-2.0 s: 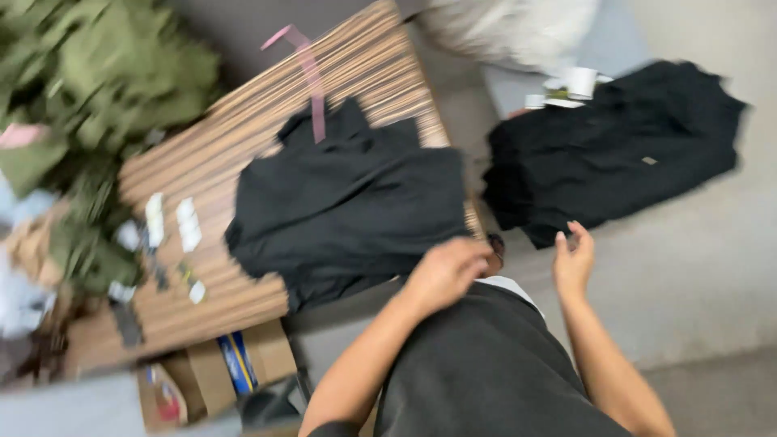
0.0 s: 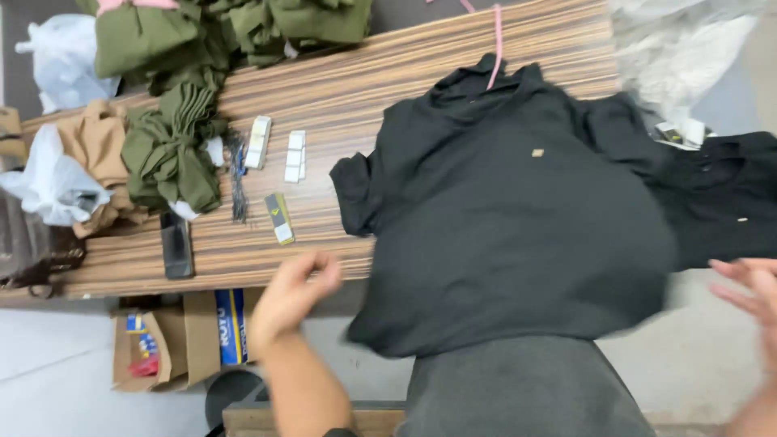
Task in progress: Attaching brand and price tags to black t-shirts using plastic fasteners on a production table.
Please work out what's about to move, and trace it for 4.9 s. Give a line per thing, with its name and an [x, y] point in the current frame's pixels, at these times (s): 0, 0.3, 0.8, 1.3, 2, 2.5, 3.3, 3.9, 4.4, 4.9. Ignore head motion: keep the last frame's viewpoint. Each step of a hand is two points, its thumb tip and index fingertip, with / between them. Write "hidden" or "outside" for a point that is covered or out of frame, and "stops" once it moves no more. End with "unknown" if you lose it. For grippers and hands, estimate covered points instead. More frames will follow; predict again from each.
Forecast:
black t-shirt with small gold badge: [510, 212] [489, 190] [487, 190] [488, 201] [493, 199] [504, 202] [503, 201] [506, 198] stops
left hand: [339, 270]/[336, 278] [420, 203]/[397, 182] [361, 186]/[359, 190] [410, 189]/[400, 176] [444, 186]/[421, 160] [470, 168]/[464, 156] [519, 130]/[512, 128] [512, 125]/[508, 123] [531, 126]/[519, 140] [514, 127]/[506, 136]
right hand: [759, 273]/[738, 264] [544, 227]/[562, 190] [561, 251]/[562, 251] [532, 219]/[544, 190] [520, 221]/[549, 176] [550, 184]/[553, 169] [540, 127]/[544, 119] [544, 130]/[547, 126] [605, 143]/[604, 145] [611, 145]/[616, 144]

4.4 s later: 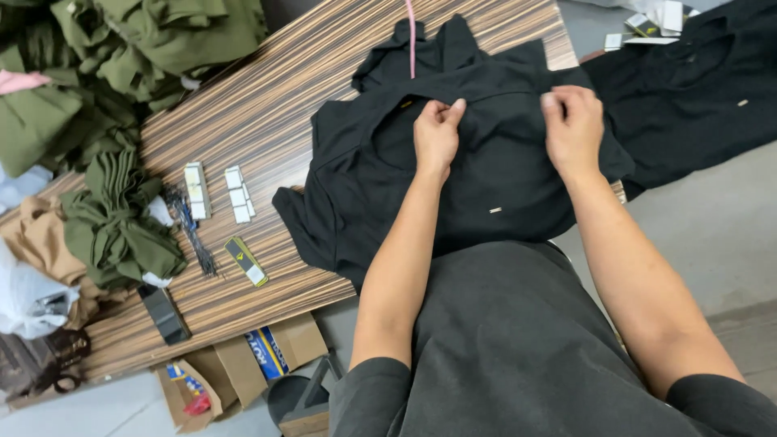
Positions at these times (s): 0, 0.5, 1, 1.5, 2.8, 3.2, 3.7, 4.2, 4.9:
black t-shirt with small gold badge: [461, 176] [467, 175] [462, 175] [436, 193] [409, 177] [408, 180] [404, 180] [408, 179] [420, 181]
left hand: [462, 101]/[454, 119] [444, 107]/[441, 117] [444, 107]/[444, 118] [314, 183]/[309, 178] [319, 183]/[306, 170] [321, 184]/[312, 173] [320, 185]/[314, 174] [321, 184]/[314, 174] [277, 239]/[272, 236]
right hand: [549, 96]/[550, 97] [557, 96]/[561, 95] [567, 87]/[570, 89] [426, 159]/[423, 157] [380, 131]/[384, 134] [375, 132]/[380, 131] [362, 145]/[363, 137] [367, 142]/[364, 138] [397, 141]/[391, 127]

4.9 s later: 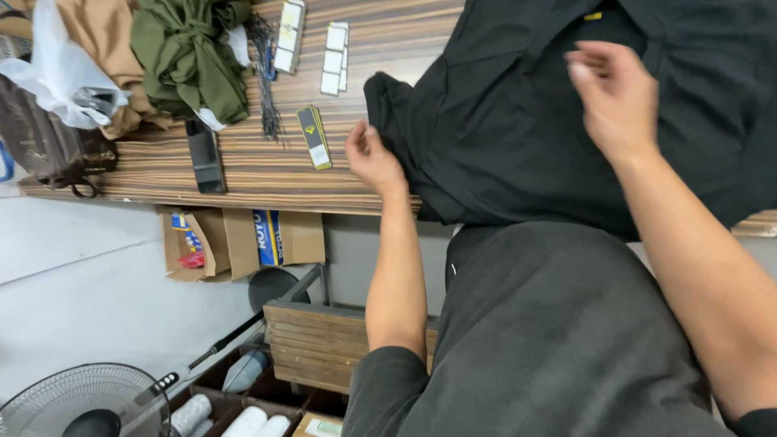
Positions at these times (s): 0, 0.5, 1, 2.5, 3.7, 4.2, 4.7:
black t-shirt with small gold badge: [565, 127] [574, 134] [578, 146] [571, 129] [562, 131] stops
white three-panel price tag: [334, 58] [334, 58] [334, 58] [334, 58] [330, 52] [423, 213] [448, 186]
left hand: [367, 130]/[361, 124] [368, 156]/[366, 156] [367, 157]/[367, 159] [491, 42]/[488, 21] [340, 75]/[322, 73] [405, 210]/[412, 210] [318, 133]/[309, 143]
right hand: [577, 66]/[580, 47] outside outside [623, 42]/[632, 29] [487, 208]/[486, 202] [428, 223]/[426, 214] [444, 182]/[443, 177]

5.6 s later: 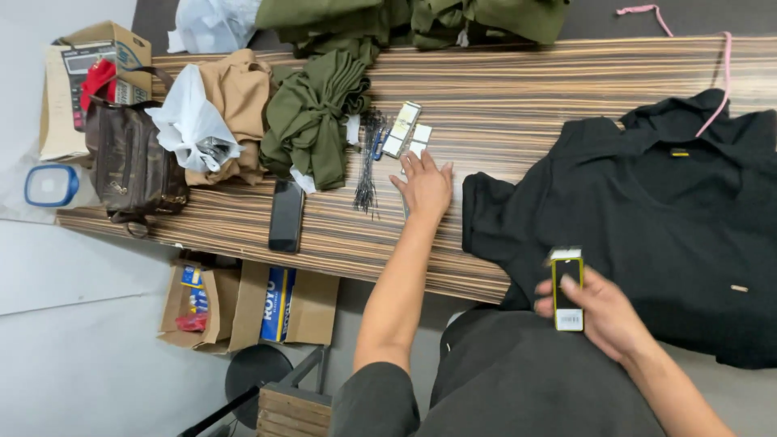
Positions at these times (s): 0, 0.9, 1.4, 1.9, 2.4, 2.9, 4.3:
black and yellow brand tag: [567, 294] [579, 276] [578, 294] [614, 315] [650, 317] [675, 292] [694, 292]
left hand: [447, 163]/[422, 152] [350, 169]/[351, 174] [334, 163]/[334, 164] [302, 169]/[304, 169] [462, 195]/[485, 188] [721, 292]/[732, 279] [692, 303]/[681, 308]
right hand: [565, 282]/[551, 271] [579, 266]/[556, 260] [574, 285]/[550, 267] [609, 305]/[602, 261] [643, 307]/[647, 258] [651, 288]/[652, 279] [662, 297]/[663, 285]

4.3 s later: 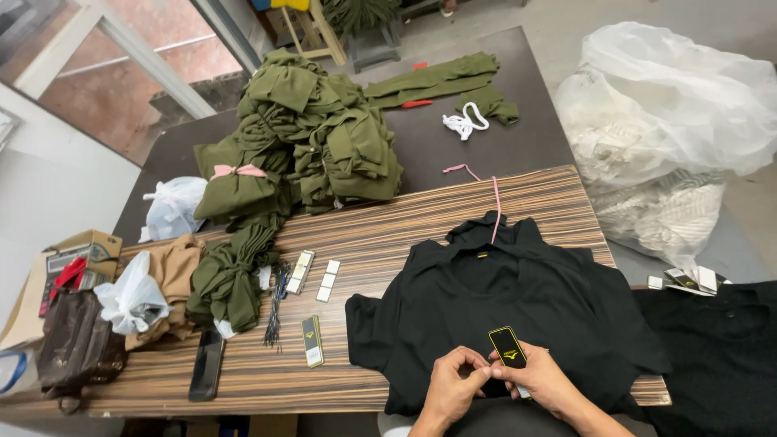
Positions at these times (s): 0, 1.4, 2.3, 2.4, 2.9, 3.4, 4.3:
black and yellow brand tag: [512, 359] [518, 341] [512, 345] [513, 345] [512, 347] [509, 350] [502, 356]
thin black plastic fastener: [483, 370] [491, 307] [494, 318] stops
left hand: [491, 366]/[486, 373] [495, 311]/[494, 305] [498, 319]/[497, 314] [497, 315]/[494, 311] [504, 323]/[503, 313] [497, 329]/[501, 313] [496, 326]/[499, 317]
right hand: [489, 369]/[492, 359] [514, 326]/[500, 325] [510, 338]/[494, 334] [507, 339]/[490, 338] [506, 336]/[490, 335] [501, 330]/[482, 312] [505, 306]/[486, 313]

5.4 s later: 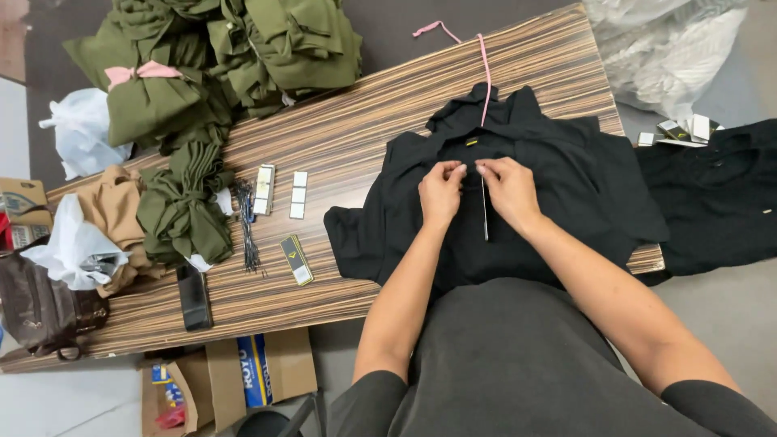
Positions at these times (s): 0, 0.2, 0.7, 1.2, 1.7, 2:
right hand: [481, 165]/[476, 162] [483, 163]/[474, 163] [483, 161]/[474, 164] [487, 145]/[479, 150] [471, 145]/[474, 155] [475, 148]/[481, 153]

